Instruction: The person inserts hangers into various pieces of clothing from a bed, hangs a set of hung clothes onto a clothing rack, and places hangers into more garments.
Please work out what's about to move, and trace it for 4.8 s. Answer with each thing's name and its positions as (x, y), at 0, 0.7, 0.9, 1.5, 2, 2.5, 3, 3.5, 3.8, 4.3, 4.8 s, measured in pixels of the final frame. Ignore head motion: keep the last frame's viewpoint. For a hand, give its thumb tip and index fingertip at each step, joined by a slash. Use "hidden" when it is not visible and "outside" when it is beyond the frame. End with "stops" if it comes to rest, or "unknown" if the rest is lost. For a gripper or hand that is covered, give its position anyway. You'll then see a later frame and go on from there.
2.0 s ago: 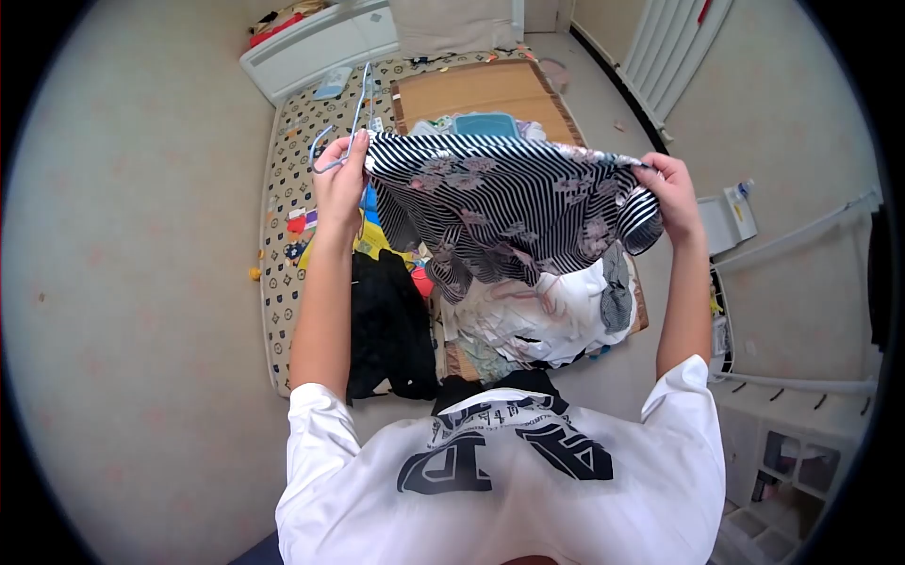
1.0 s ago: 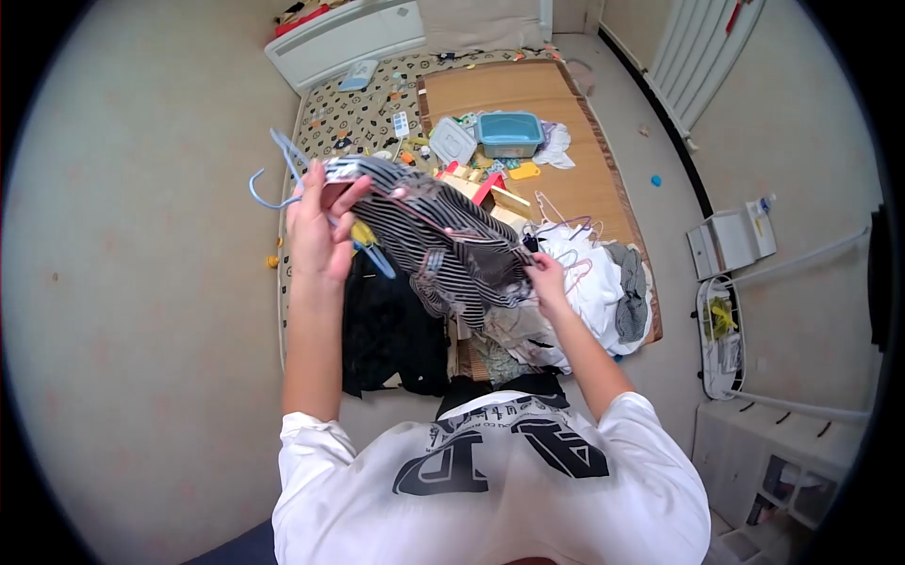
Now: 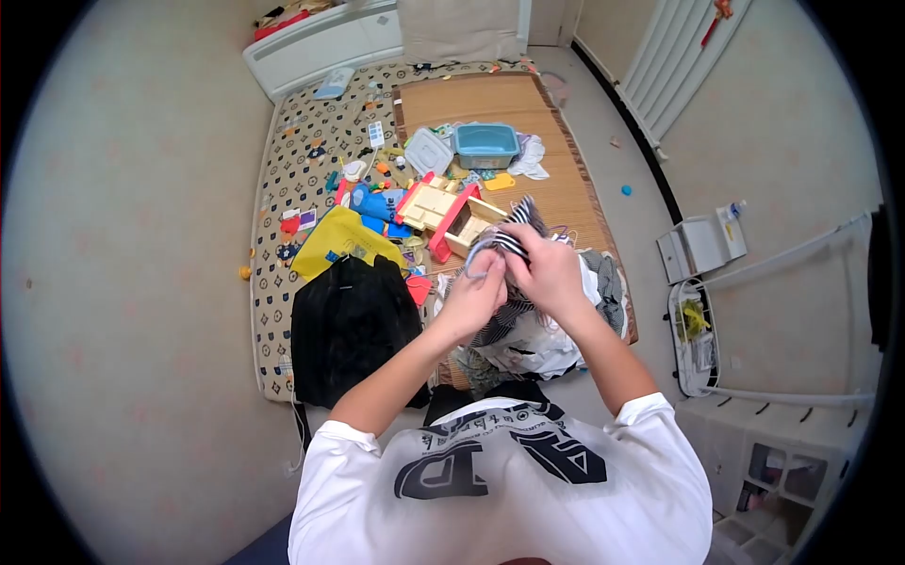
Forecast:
striped floral garment: (512, 268) (557, 272) (593, 281) (677, 315) (681, 295) (679, 290) (670, 276) (653, 274) (627, 244) (536, 244) (440, 192)
light blue hanger: (478, 263) (498, 310) (462, 277) (537, 279) (524, 272) (525, 271) (503, 190) (471, 181) (544, 251) (491, 268) (388, 175)
left hand: (500, 260)/(508, 268) (497, 310)/(496, 324) (463, 281)/(461, 284) (527, 294)/(528, 279) (504, 260)/(500, 253) (513, 251)/(515, 254) (499, 205)/(505, 206) (449, 192)/(472, 194) (514, 273)/(526, 286) (484, 214)/(498, 220) (363, 136)/(363, 152)
right hand: (508, 249)/(513, 228) (634, 212)/(628, 210) (714, 234)/(705, 226) (793, 315)/(788, 302) (752, 290)/(747, 279) (741, 291)/(737, 283) (726, 274)/(722, 261) (698, 241)/(690, 225) (652, 172)/(646, 160) (526, 167)/(520, 151) (541, 214)/(532, 191)

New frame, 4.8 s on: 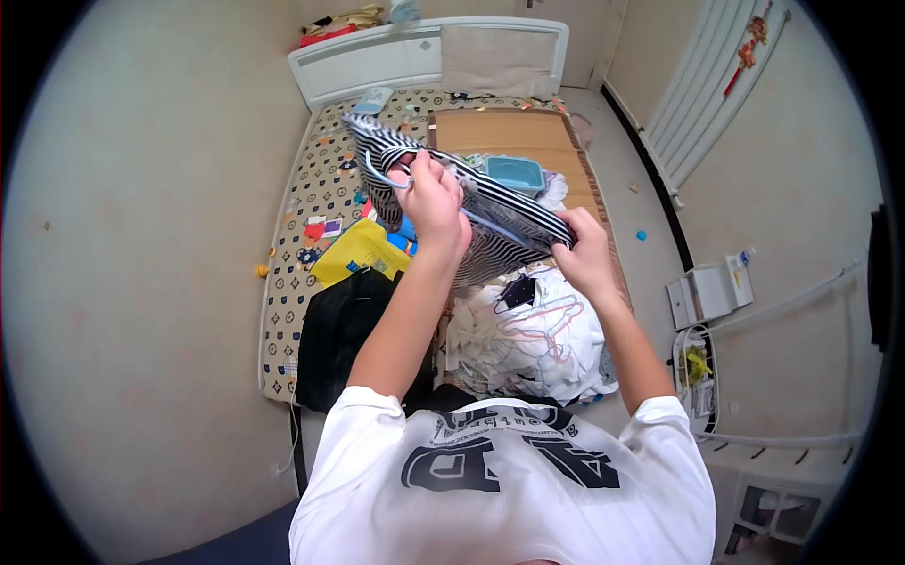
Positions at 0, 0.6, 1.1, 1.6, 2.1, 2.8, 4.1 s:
striped floral garment: (481, 212) (417, 232) (409, 284) (377, 314) (335, 346) (279, 338) (273, 358)
light blue hanger: (438, 191) (366, 206) (359, 238) (327, 313) (264, 397) (291, 350) (300, 361)
black clothes on hangers: (346, 332) (346, 332) (346, 332) (346, 332) (346, 332) (369, 338) (353, 346)
left hand: (421, 153)/(419, 167) (339, 174)/(351, 191) (378, 221)/(375, 231) (326, 297)/(347, 309) (260, 390)/(277, 396) (282, 343)/(289, 346) (329, 376)/(318, 364)
right hand: (565, 242)/(560, 221) (514, 253)/(507, 236) (467, 256)/(457, 245) (441, 251)/(439, 232) (411, 309)/(402, 301) (379, 288)/(381, 275) (335, 395)/(328, 380)

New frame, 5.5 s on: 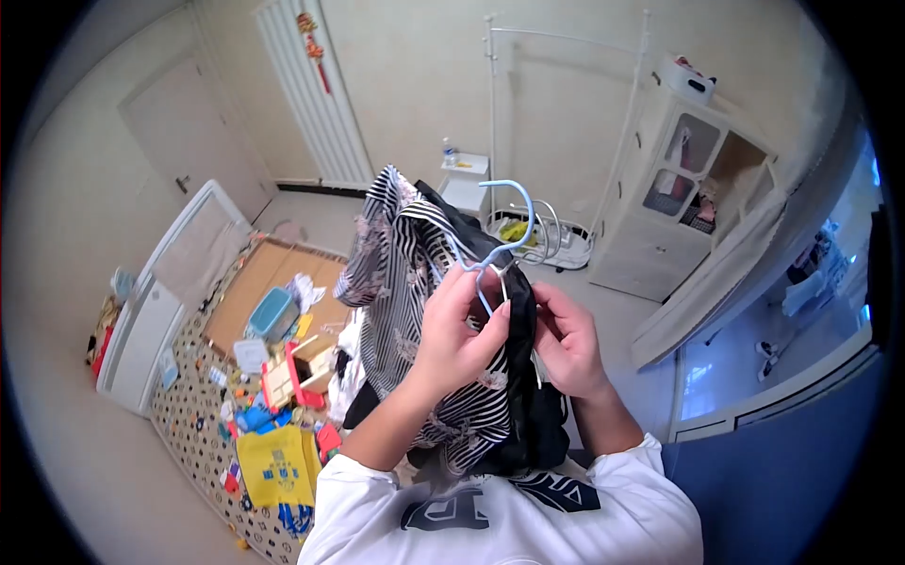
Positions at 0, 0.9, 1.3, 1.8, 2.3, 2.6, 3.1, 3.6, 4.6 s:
striped floral garment: (403, 290) (526, 153) (516, 139) (484, 114) (476, 110) (491, 121) stops
light blue hanger: (481, 263) (540, 93) (523, 58) (501, 38) (491, 48) hidden hidden hidden hidden
black clothes on hangers: (526, 353) (562, 202) (543, 153) (503, 127) (491, 138) (512, 138) stops
left hand: (505, 306)/(497, 284) (548, 107)/(549, 100) (526, 65)/(532, 61) (503, 44)/(507, 42) (494, 56)/(497, 56) (496, 75)/(490, 70) (479, 194)/(471, 196) (498, 338)/(489, 337) (368, 375)/(370, 377)
right hand: (524, 321)/(512, 294) (556, 105)/(551, 99) (538, 60)/(535, 56) (514, 44)/(511, 42) (505, 52)/(504, 49) (501, 61)/(501, 55) (472, 171)/(464, 170) (452, 317)/(439, 318) (364, 360)/(363, 355)

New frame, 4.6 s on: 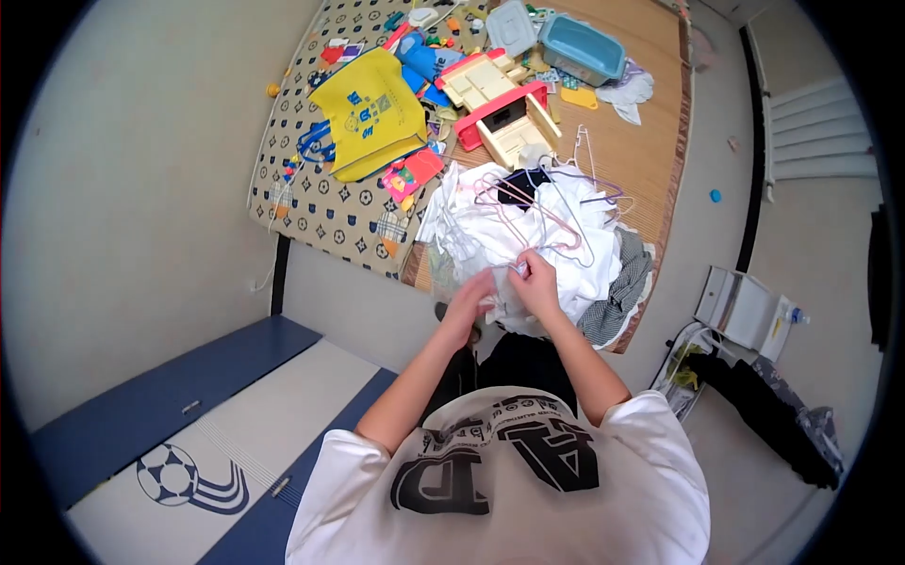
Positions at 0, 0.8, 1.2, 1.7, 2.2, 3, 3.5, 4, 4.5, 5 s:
light blue hanger: (544, 226) (393, 165) (376, 135) (402, 113) (402, 76) (332, 158) (441, 130) (446, 141) (442, 218) (492, 210)
plain white garment: (544, 240) (544, 240) (544, 240) (533, 244) (509, 249) (439, 218) (480, 227) (478, 246) (538, 285) (507, 293)
pink hanger: (534, 233) (452, 191) (454, 201) stops
left hand: (484, 283)/(490, 272) (383, 159)/(395, 163) (380, 134)/(390, 139) (406, 137)/(413, 134) (378, 80)/(383, 90) (365, 189)/(378, 156) (446, 191)/(463, 176) (437, 201)/(445, 166) (400, 230)/(417, 255) (510, 200)/(509, 239)
right hand: (511, 268)/(521, 264) (415, 195)/(433, 160) (510, 244)/(551, 231) (595, 250)/(586, 243) (511, 215)/(551, 170) (497, 146)/(493, 131) (604, 173)/(663, 153) (590, 218)/(589, 213) (653, 222)/(665, 198) (609, 315)/(639, 271)

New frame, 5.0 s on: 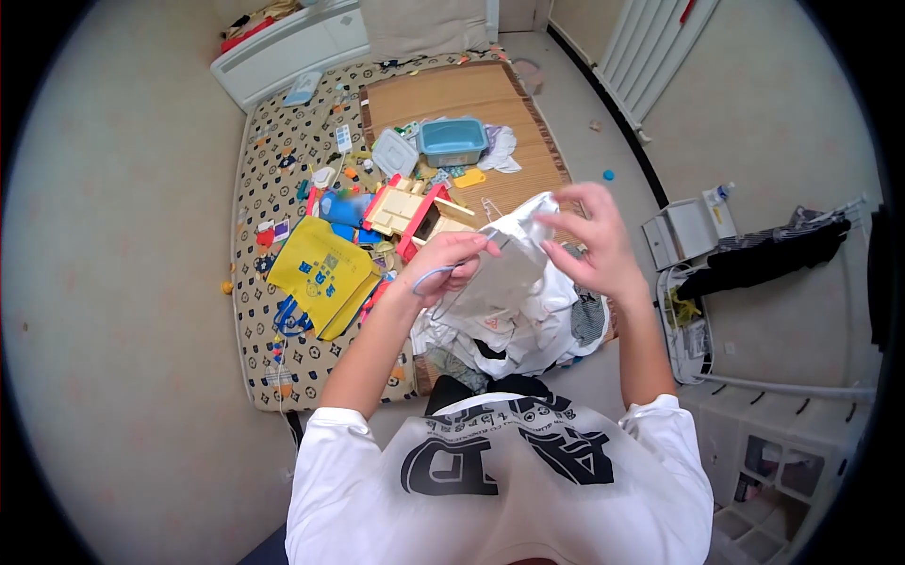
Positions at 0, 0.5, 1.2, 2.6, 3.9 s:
light blue hanger: (474, 257) (472, 242) (445, 195) (305, 266) (291, 413)
plain white garment: (509, 268) (497, 275) (436, 241) (338, 289) (321, 408)
left hand: (483, 238)/(493, 256) (466, 279)/(469, 256) (379, 279)/(375, 279) (267, 293)/(269, 289) (268, 423)/(266, 421)
right hand: (551, 239)/(546, 213) (541, 205)/(528, 194) (519, 194)/(509, 177) (417, 267)/(425, 265) (342, 415)/(337, 409)

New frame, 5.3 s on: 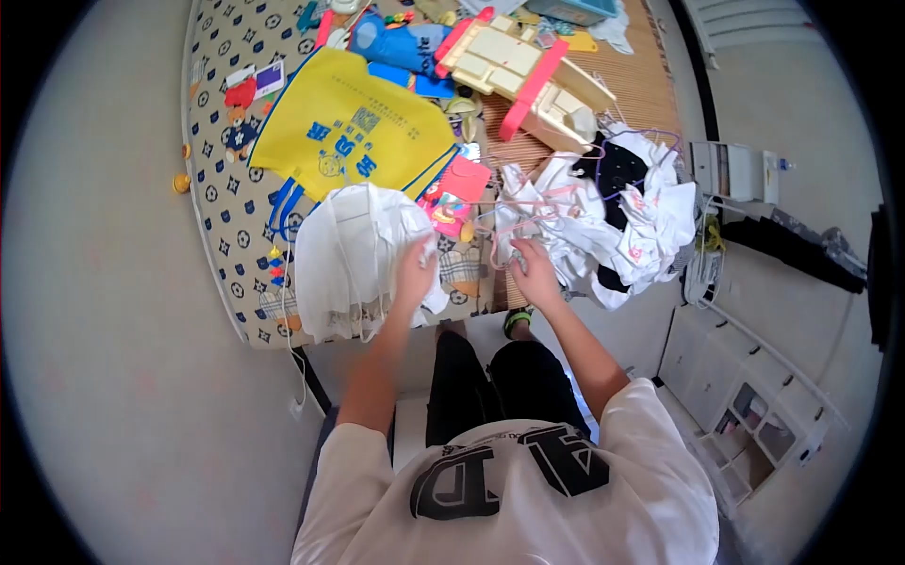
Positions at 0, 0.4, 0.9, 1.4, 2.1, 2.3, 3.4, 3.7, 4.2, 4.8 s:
plain white garment: (361, 261) (395, 273) stops
light blue hanger: (495, 229) (495, 229) (495, 244) (489, 205) (547, 199) (547, 208) hidden outside (788, 98) (537, 101)
white garment with pink prints: (643, 233) (643, 233) (643, 233) (643, 233) (643, 229) (640, 229) (817, 234) (820, 254) (859, 328) (709, 277)
left hand: (433, 254)/(429, 234) (510, 252)/(501, 242) (534, 258)/(530, 248) (539, 201)/(549, 191) (646, 235)/(640, 227) (657, 254)/(646, 227) unknown
right hand: (515, 261)/(515, 241) (565, 247)/(568, 221) (553, 253)/(546, 248) (603, 277)/(595, 268) (658, 253)/(665, 244) (660, 250)/(666, 241) (809, 288)/(809, 278) (841, 286)/(837, 277) (741, 315)/(774, 285) (780, 296)/(772, 278)

